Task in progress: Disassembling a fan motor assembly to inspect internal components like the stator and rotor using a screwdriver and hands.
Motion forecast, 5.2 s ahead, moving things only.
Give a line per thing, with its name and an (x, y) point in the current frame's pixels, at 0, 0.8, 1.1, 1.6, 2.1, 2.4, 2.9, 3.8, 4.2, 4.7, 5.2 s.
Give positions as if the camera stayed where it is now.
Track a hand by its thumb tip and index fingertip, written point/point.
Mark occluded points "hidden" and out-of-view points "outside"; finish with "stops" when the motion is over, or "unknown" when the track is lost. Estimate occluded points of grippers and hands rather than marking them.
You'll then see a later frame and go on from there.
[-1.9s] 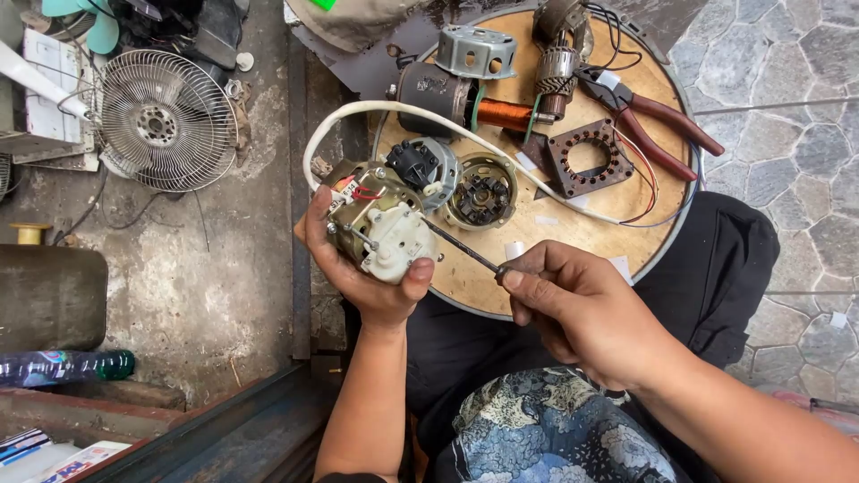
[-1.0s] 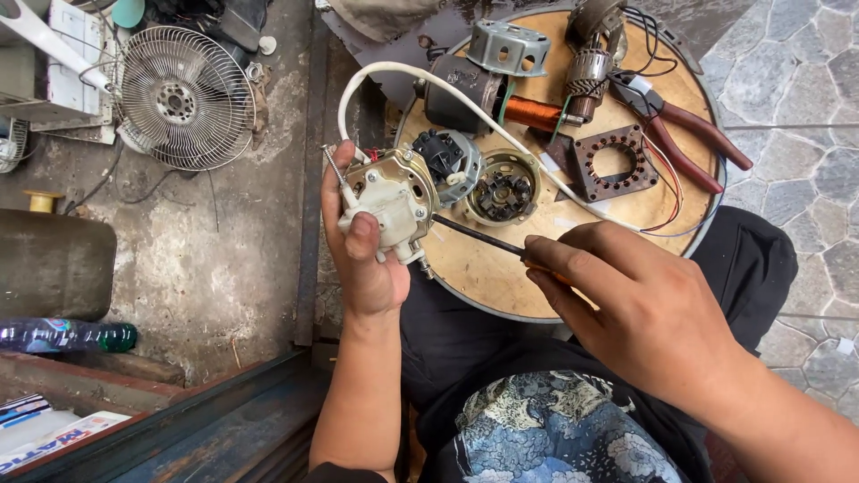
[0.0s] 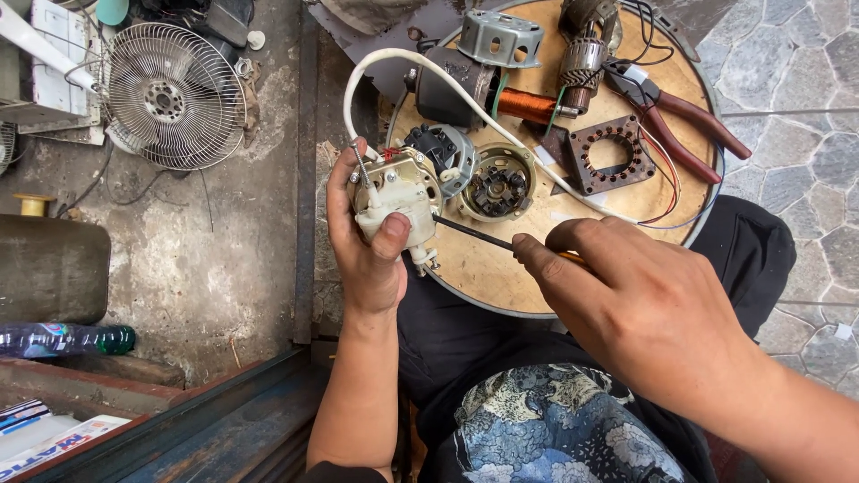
brass fan motor with white gearbox and cable: (396, 201) (404, 204) (422, 208) (408, 204) (458, 218) (473, 206) (501, 192) (451, 221) (414, 215) (426, 221) (429, 217)
black-shafted screwdriver: (507, 246) (514, 247) (513, 254) (506, 260) (549, 179) (537, 151) (560, 149) (505, 171) (578, 232) (548, 270) (549, 269)
left hand: (401, 221)/(361, 143) (417, 227)/(370, 142) (461, 239)/(396, 148) (440, 238)/(375, 154) (516, 257)/(419, 136) (532, 275)/(416, 121) (444, 292)/(428, 171) (486, 267)/(390, 174) (437, 248)/(365, 181) (450, 257)/(384, 181) (451, 252)/(388, 179)
right hand: (546, 273)/(521, 241) (558, 277)/(533, 245) (559, 289)/(536, 241) (520, 287)/(527, 269) (556, 208)/(545, 210) (561, 164)/(517, 180) (571, 169)/(543, 182) (530, 182)/(497, 203) (589, 269)/(586, 192) (588, 301)/(569, 263) (583, 299)/(568, 261)

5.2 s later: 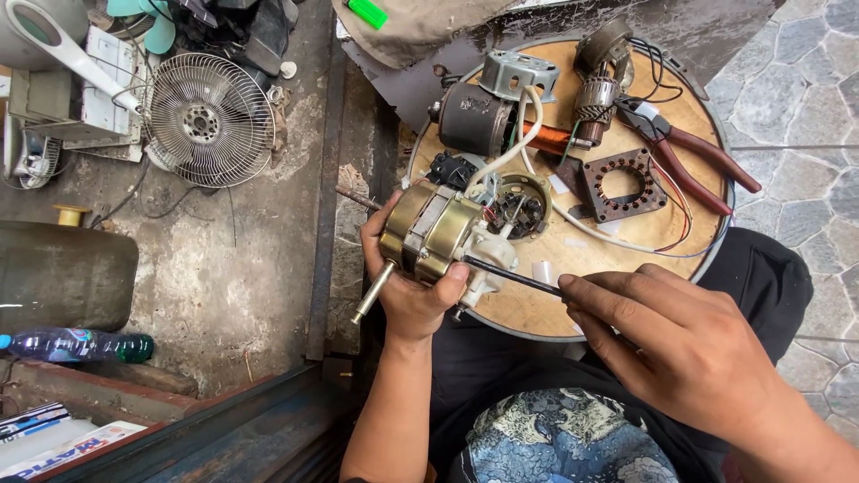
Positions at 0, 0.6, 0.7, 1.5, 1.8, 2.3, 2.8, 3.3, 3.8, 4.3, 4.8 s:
brass fan motor with white gearbox and cable: (439, 237) (438, 228) (437, 229) (446, 230) (468, 237) (486, 246) (488, 255) (487, 254) (486, 256) (484, 258) (483, 262)
black-shafted screwdriver: (550, 290) (554, 287) (555, 290) (569, 218) (546, 208) (578, 204) (582, 217) (585, 221) (580, 231) (567, 239) (560, 247)
left hand: (458, 270)/(402, 200) (470, 254)/(397, 197) (469, 258)/(399, 198) (485, 271)/(404, 196) (487, 277)/(424, 196) (495, 284)/(446, 201) (486, 298)/(457, 207) (473, 291)/(452, 203) (456, 286)/(451, 203) (445, 282)/(451, 203) (442, 285)/(452, 202)
right hand: (582, 320)/(567, 283) (567, 310)/(560, 288) (568, 312)/(563, 295) (562, 258)/(567, 223) (524, 269)/(533, 202) (537, 253)/(551, 195) (524, 279)/(537, 215) (519, 281)/(536, 220) (527, 291)/(540, 236) (519, 293)/(535, 236) (518, 304)/(537, 244)

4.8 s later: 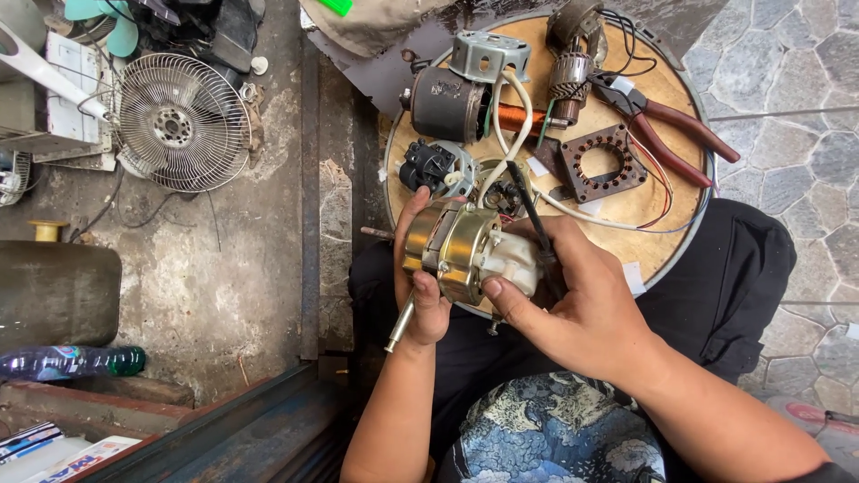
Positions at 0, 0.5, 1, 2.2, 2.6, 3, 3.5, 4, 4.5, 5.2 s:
brass fan motor with white gearbox and cable: (460, 252) (456, 259) (466, 239) (448, 237) (450, 254) (448, 256) (439, 253) (429, 232) (416, 235) (413, 236)
black-shafted screwdriver: (538, 231) (532, 251) (535, 195) (403, 190) (410, 225) (449, 266) (476, 227) (548, 131) (492, 165) (512, 159)
left hand: (418, 279)/(426, 193) (418, 288)/(422, 202) (425, 269)/(423, 182) (432, 274)/(450, 250) (432, 278)/(424, 240) (424, 275)/(399, 228) (486, 291)/(431, 189) (439, 261)/(404, 188) (432, 264)/(377, 196) (429, 259)/(373, 198)
right hand: (499, 292)/(514, 230) (493, 312)/(511, 250) (494, 283)/(500, 185) (421, 248)/(462, 210) (423, 293)/(435, 213) (466, 301)/(430, 223) (472, 267)/(432, 203) (578, 165)/(564, 125) (511, 180)/(516, 149) (540, 172)/(536, 155)

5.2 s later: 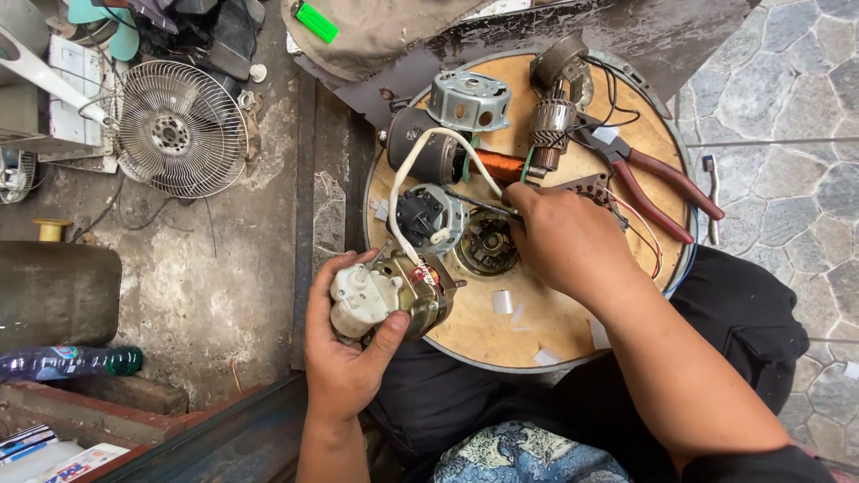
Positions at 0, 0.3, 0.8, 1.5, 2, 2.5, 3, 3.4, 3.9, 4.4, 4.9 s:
brass fan motor with white gearbox and cable: (391, 298) (401, 288) (446, 262) (494, 244) (482, 239) (477, 250) (476, 252) (492, 296) (512, 303) (497, 290) (492, 296)
black-shafted screwdriver: (499, 211) (535, 191) (606, 126) (605, 141) (516, 224) (522, 220) (515, 217) (553, 274) (573, 293) (563, 284) (522, 265)
left hand: (404, 322)/(353, 258) (411, 318)/(360, 241) (471, 285)/(430, 207) (521, 270)/(500, 193) (508, 262)/(469, 200) (491, 300)/(449, 205) (510, 316)/(421, 254) (483, 343)/(449, 292) (479, 331)/(502, 337) (457, 297)/(487, 290) (438, 299)/(483, 274)
right hand: (525, 227)/(523, 208) (541, 227)/(538, 189) (599, 165)/(607, 129) (618, 202)/(598, 122) (547, 262)/(538, 235) (514, 258)/(524, 222) (495, 253)/(506, 218) (547, 326)/(550, 284) (587, 337)/(580, 304) (564, 312)/(574, 285) (547, 326)/(548, 283)

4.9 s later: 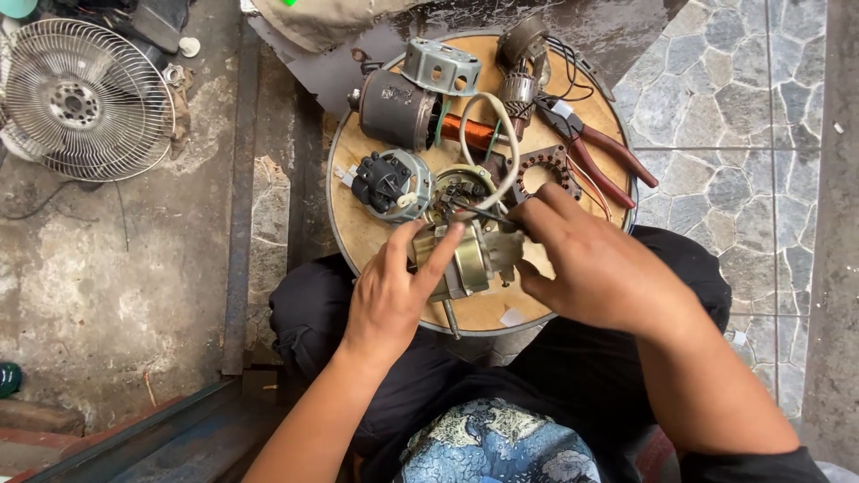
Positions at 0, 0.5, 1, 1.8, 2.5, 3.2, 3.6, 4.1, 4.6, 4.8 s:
brass fan motor with white gearbox and cable: (463, 260) (466, 273) (469, 289) (475, 284) stops
black-shafted screwdriver: (499, 217) (483, 263) (447, 247) (542, 94) (543, 95) (579, 88) (579, 95) (601, 86) (588, 101) (546, 116)
silver vented motor end cap: (442, 67) (442, 67) (442, 67) (442, 67) (442, 67) (469, 65) (488, 58) (341, 175) (348, 236) (356, 236)
left hand: (411, 262)/(463, 225) (439, 310)/(464, 239) (443, 324)/(459, 260) (420, 271)/(397, 224) (441, 131)/(400, 57) (491, 84)/(448, 14) (496, 71)/(475, 32) (331, 212)/(307, 181) (355, 272)/(328, 239) (361, 273)/(334, 238)
right hand: (524, 277)/(525, 233) (504, 302)/(479, 245) (471, 270)/(478, 252) (545, 134)/(541, 101) (543, 135)/(549, 104) (543, 127)/(540, 109) (541, 131)/(540, 113) (546, 119)/(548, 104) (532, 137)/(534, 121) (473, 198)/(462, 144)

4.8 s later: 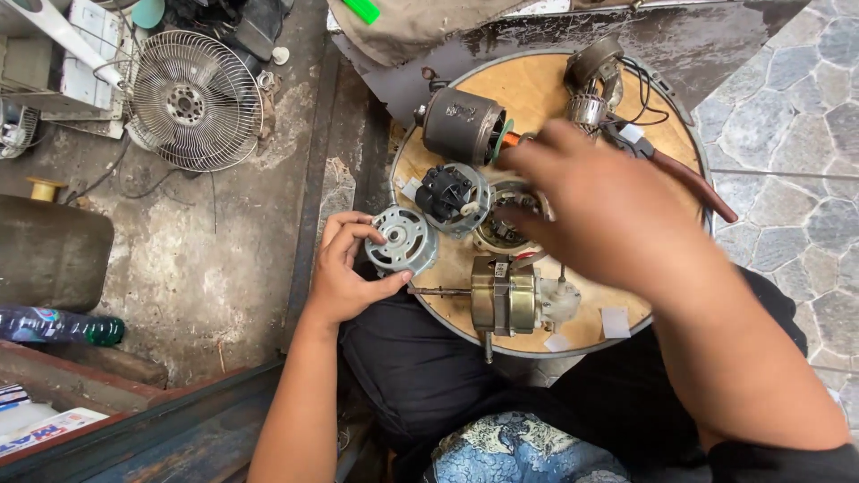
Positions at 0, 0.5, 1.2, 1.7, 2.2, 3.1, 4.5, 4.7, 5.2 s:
black-shafted screwdriver: (596, 142) (503, 168) (404, 196) (421, 152) (388, 200) (464, 138) (563, 174) (550, 179) (606, 150)
silver vented motor end cap: (401, 241) (403, 246) (399, 252) (414, 249) (410, 243) (441, 243) stops
silver motor housing with black core: (452, 197) (447, 200) (438, 205) (443, 179) (419, 227) (449, 218) stops
square brown stator with wires: (600, 209) (600, 209) (600, 209) (600, 209) (600, 209) (600, 209) (585, 204) (575, 203) (602, 188)
left hand: (403, 277)/(381, 242) (409, 280)/(382, 249) (403, 292)/(377, 257) (414, 288)/(391, 252) (433, 277)/(393, 223) (430, 254)/(383, 173) (533, 172)/(528, 165) (501, 167)/(495, 163) (502, 147)/(505, 148)
right hand: (516, 216)/(510, 164) (456, 204)/(427, 181) (468, 236)/(435, 169) (451, 226)/(450, 138) (434, 250)/(423, 180) (466, 178)/(444, 133) (625, 226)/(593, 187) (613, 214)/(593, 181) (611, 246)/(597, 148)

